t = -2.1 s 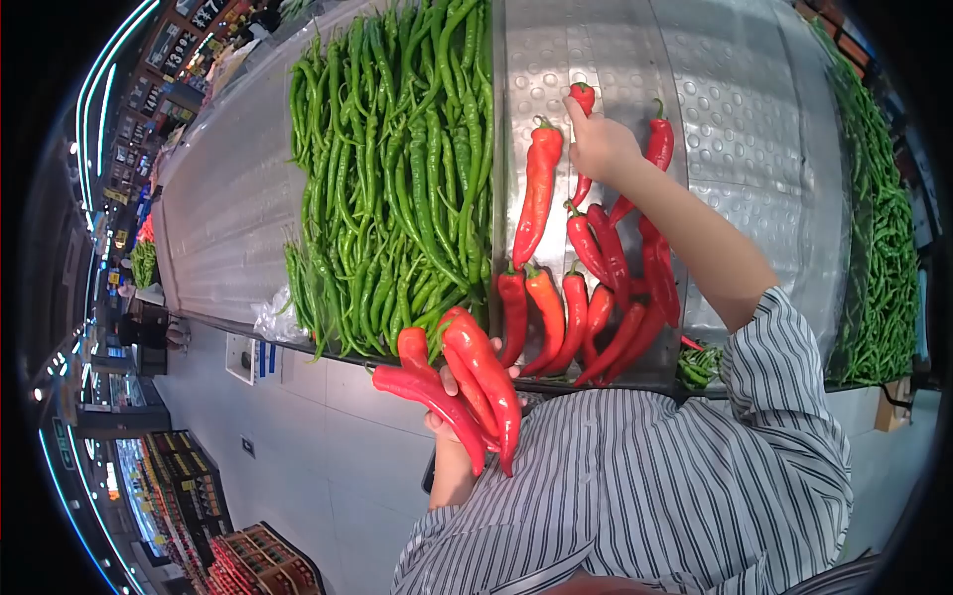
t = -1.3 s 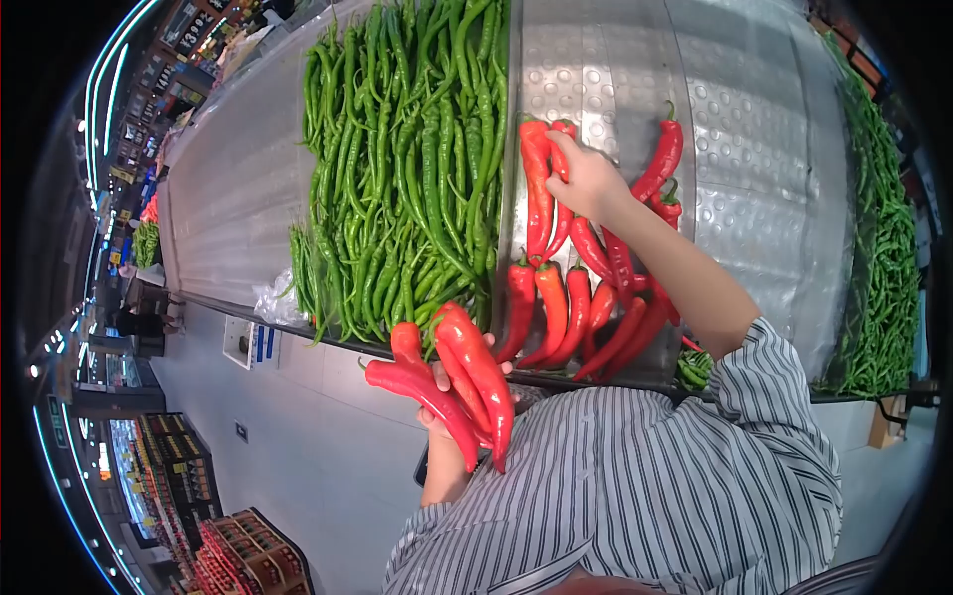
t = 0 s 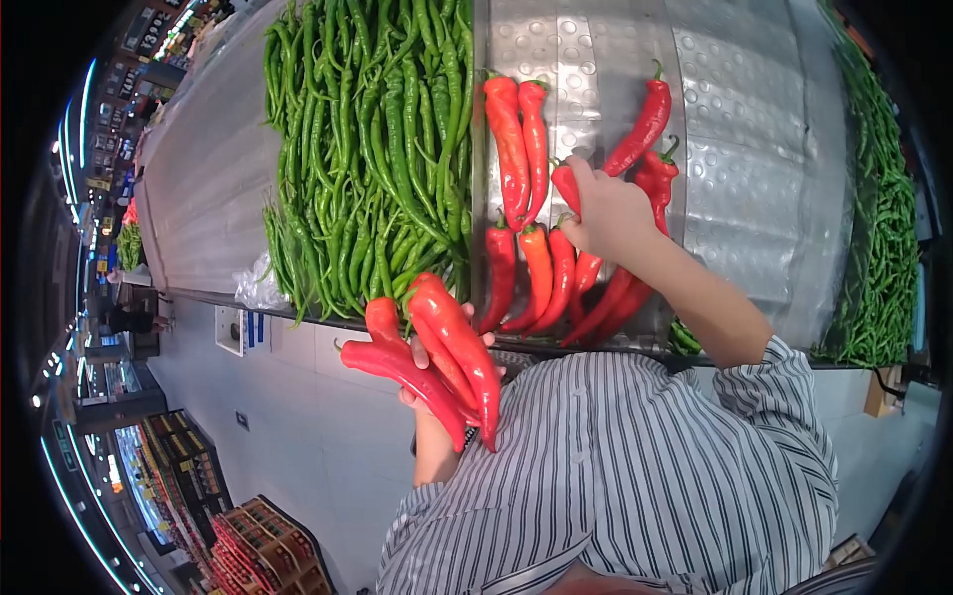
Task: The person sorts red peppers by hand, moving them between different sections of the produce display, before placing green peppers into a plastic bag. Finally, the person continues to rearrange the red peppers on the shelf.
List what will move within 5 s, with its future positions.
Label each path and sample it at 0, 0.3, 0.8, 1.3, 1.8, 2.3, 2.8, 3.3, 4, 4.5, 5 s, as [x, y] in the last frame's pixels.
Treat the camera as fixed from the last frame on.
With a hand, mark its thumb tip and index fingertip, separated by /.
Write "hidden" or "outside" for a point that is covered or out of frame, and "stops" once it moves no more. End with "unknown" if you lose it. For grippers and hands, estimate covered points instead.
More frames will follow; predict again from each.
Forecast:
slim red pepper: [536, 149] [536, 149] [536, 149] [536, 149] [539, 196] [555, 167] [566, 176] stops
curved red pepper: [573, 193] [608, 169] [600, 176] [554, 141] [547, 145] [549, 156] stops
long red pepper: [643, 131] [643, 131] [643, 131] [643, 131] [643, 131] [643, 131] [643, 131] [643, 131] [620, 216] [612, 183] [586, 168]
right hand: [576, 222]/[575, 163] [605, 184]/[613, 136] [595, 153]/[586, 154] [538, 106]/[533, 105] [543, 153]/[562, 111] [552, 154]/[552, 113] [599, 227]/[597, 203] [603, 229]/[614, 204] [610, 186]/[611, 145] [602, 140]/[617, 133] [596, 149]/[612, 117]

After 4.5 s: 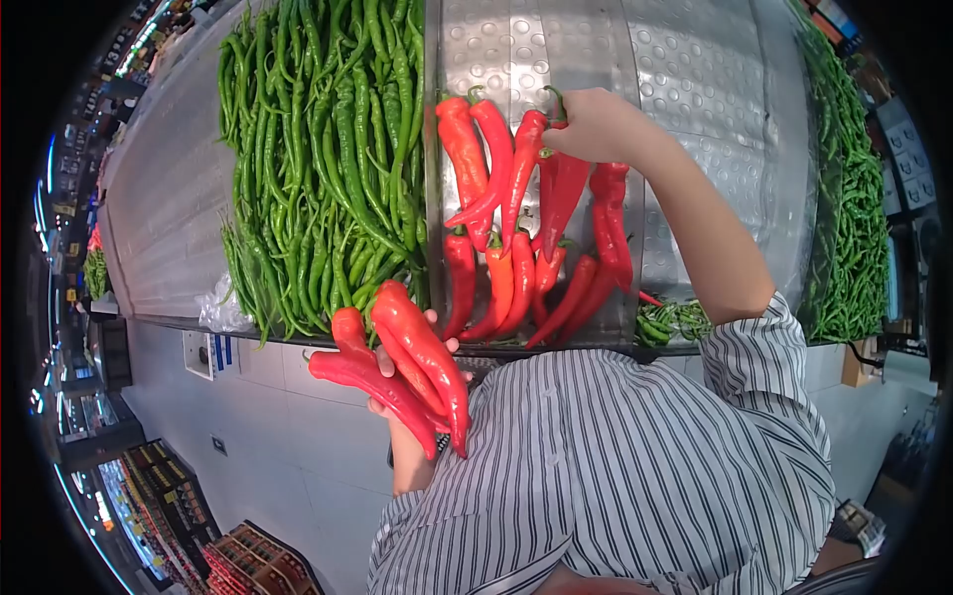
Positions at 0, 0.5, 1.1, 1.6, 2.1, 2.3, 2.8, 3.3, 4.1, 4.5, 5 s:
long red pepper: [567, 181] [539, 168] [528, 163] stops
wrinkled dark red pepper: [609, 216] [609, 216] [612, 185] [574, 176] [579, 170] stops
long tapered red pepper: [430, 356] [426, 357] [436, 352] [432, 359] [435, 355] [439, 352] [447, 343] [536, 306] [610, 156] [618, 188] [618, 188]
large wrinkled red pepper: [411, 369] [407, 371] [416, 364] [413, 372] [415, 367] [420, 364] [427, 358] [497, 288] [470, 293] [462, 291] [532, 305]
smooth crimson pepper: [381, 384] [377, 384] [388, 380] [382, 390] [387, 385] [390, 382] [393, 374] [474, 324] [448, 341] [440, 340] [498, 345]
orange-red pepper: [348, 332] [347, 334] [354, 326] [350, 336] [353, 331] [356, 326] [359, 314] [429, 257] [402, 273] [390, 276] [466, 267]
left hand: [374, 409]/[387, 374] [366, 411]/[384, 371] [370, 409]/[392, 370] [372, 415]/[390, 376] [372, 413]/[392, 373] [375, 408]/[396, 370] [377, 405]/[401, 358] [468, 341]/[486, 302] [446, 353]/[471, 315] [436, 355]/[458, 313] [482, 382]/[508, 348]
right hand: [556, 139]/[572, 130] [550, 148]/[566, 115] [588, 248]/[591, 178] [574, 189]/[586, 134] [564, 175]/[583, 166] [568, 166]/[582, 154] [557, 213]/[580, 155] [530, 337]/[513, 259] [602, 150]/[589, 96] [590, 202]/[585, 149] [524, 321]/[509, 269]

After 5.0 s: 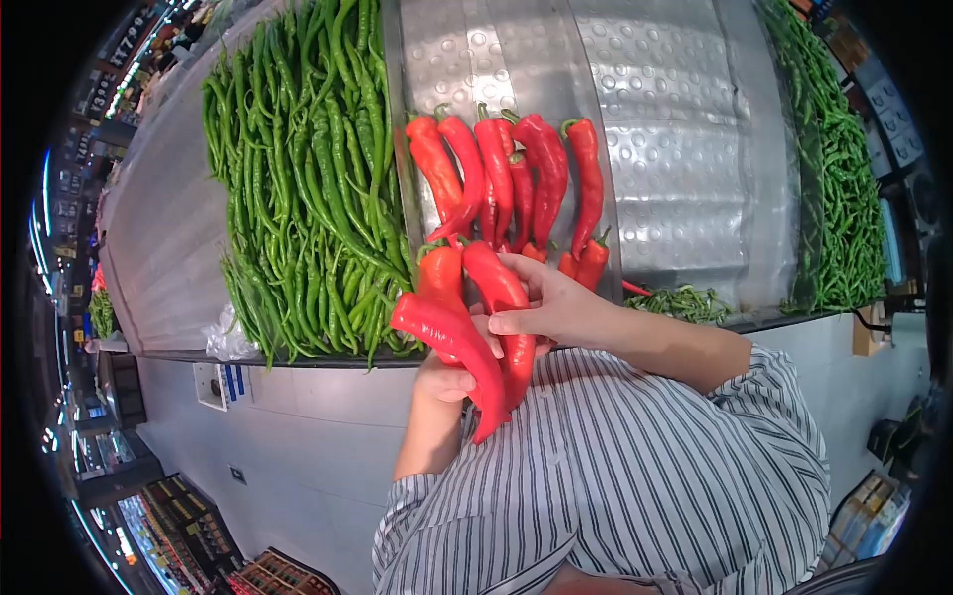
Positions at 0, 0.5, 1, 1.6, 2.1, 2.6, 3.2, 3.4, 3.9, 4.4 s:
large wrinkled red pepper: [506, 305] [588, 203] [505, 189] [466, 35] [452, 51] stops
smooth crimson pepper: [463, 342] [444, 328] [432, 371] [434, 366] [423, 357] [496, 229] [495, 45] [495, 48] stops
orange-red pepper: [439, 275] [392, 276] [379, 337] [381, 332] [364, 322] [444, 270] [412, 298] [417, 297] [452, 267] [506, 193]
left hand: [464, 383]/[488, 348] [446, 343]/[460, 314] [441, 380]/[441, 350] [447, 383]/[447, 349] [433, 373]/[432, 333] [480, 306]/[479, 248] [454, 320]/[443, 271] [456, 318]/[448, 273] [456, 290]/[475, 258] [518, 266]/[489, 225]
right hand: [494, 320]/[481, 273] [537, 147]/[541, 125] [473, 129]/[467, 125] outside [417, 30]/[430, 4] [474, 233]/[467, 221] [473, 31]/[506, 23] [475, 32]/[508, 18] [462, 278]/[453, 271] [488, 208]/[483, 194]

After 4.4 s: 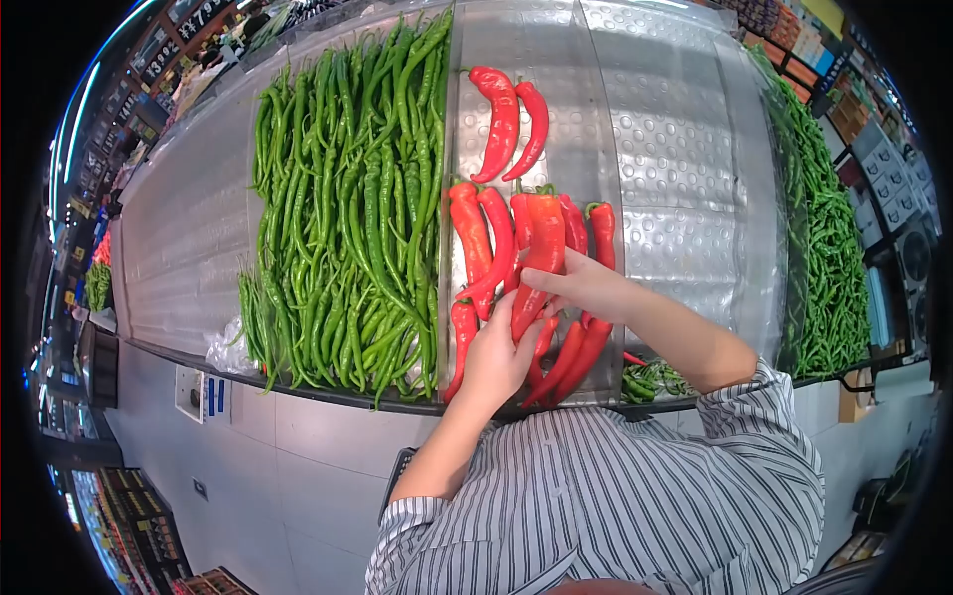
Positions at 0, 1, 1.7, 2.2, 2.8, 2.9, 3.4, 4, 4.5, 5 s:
orange-red pepper: [542, 260] [554, 148] stops
black shopping basket with blue handle: [402, 479] [402, 479] [402, 479] [402, 479] [402, 479] [402, 479] [396, 538] [328, 510] [297, 491] [288, 467]
left hand: [543, 325]/[521, 287] [544, 377]/[543, 345] [461, 445]/[456, 451] [498, 541]/[483, 539] [463, 552]/[451, 542] [460, 554]/[449, 544] [456, 569]/[445, 556] [374, 517]/[369, 509] [359, 502]/[352, 500] [318, 485]/[310, 482]
right hand: [527, 270]/[519, 259] [546, 140]/[567, 138] [599, 354]/[585, 348] [579, 472]/[571, 468] [565, 498]/[570, 490] [562, 502]/[567, 493] [567, 504]/[569, 491] [553, 488]/[557, 471] [455, 473]/[461, 458] [450, 455]/[459, 445]

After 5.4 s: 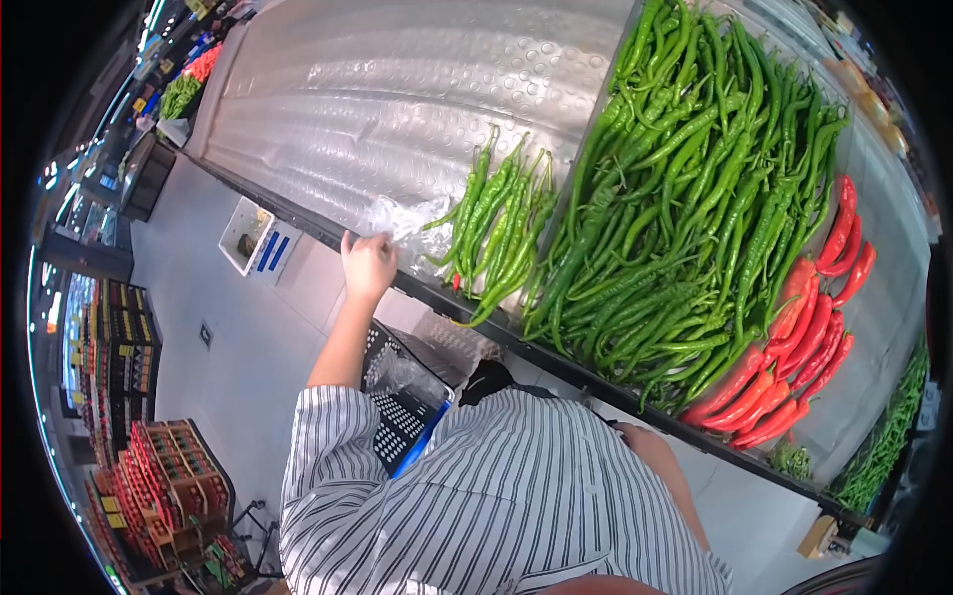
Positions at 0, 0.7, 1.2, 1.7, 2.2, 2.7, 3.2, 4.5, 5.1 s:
clear plastic bag: [405, 232] [430, 211] [405, 292] [424, 252] [425, 248] [416, 253] [406, 223] [408, 140] [359, 130]
handful of green peppers: hidden hidden [507, 215] [507, 215] [502, 207] [493, 205] [563, 189] [480, 250] [452, 251]
left hand: [398, 248]/[386, 239] [435, 327]/[451, 322] [370, 272]/[383, 265] [375, 232]/[371, 217] [381, 214]/[382, 200] [372, 223]/[381, 205] [372, 207]/[388, 170] [371, 228]/[396, 203] [355, 149]/[374, 133]
right hand: [619, 442]/[615, 427] [460, 267]/[464, 243] [428, 343]/[420, 349] [481, 202]/[505, 183] [472, 192]/[493, 141] [457, 197]/[472, 180] [536, 110]/[557, 95] [442, 138]/[431, 137] [373, 179]/[364, 188]

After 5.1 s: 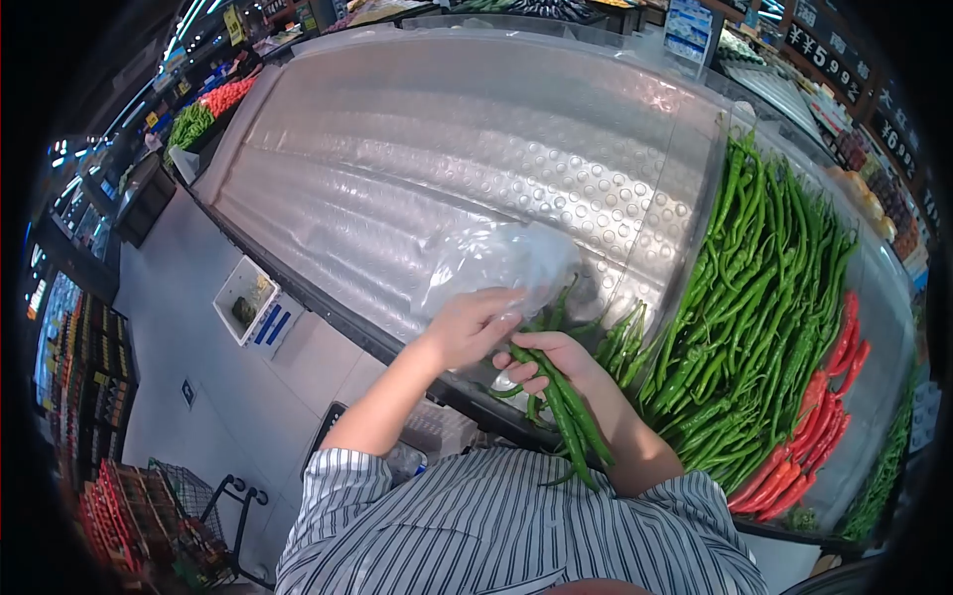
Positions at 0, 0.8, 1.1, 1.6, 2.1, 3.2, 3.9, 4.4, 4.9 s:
clear plastic bag: [496, 271] [550, 346] [522, 348] [458, 286] [460, 338] [432, 341] [513, 346] [543, 368] [502, 381]
handful of green peppers: [561, 399] [537, 376] [511, 363] [432, 306] [440, 346] [417, 360] [492, 378] [527, 357] [464, 407]
handful of green peppers: [554, 312] [554, 312] [554, 312] [554, 312] [534, 348] [601, 372] [569, 427] [531, 418] [490, 387]
left hand: [512, 304]/[526, 285] [509, 395]/[524, 359] [457, 376]/[472, 342] [377, 296]/[379, 271] [394, 337]/[390, 335] [424, 312]/[430, 309] [500, 321]/[508, 304] [526, 387]/[525, 326] [434, 360]/[442, 303]
right hand: [518, 335]/[500, 340] [559, 284]/[547, 289] [538, 298]/[527, 295] [508, 291]/[513, 277] [508, 367]/[542, 320] [594, 357]/[576, 344] [545, 409]/[534, 389] [510, 345]/[502, 345] [591, 446]/[576, 448]

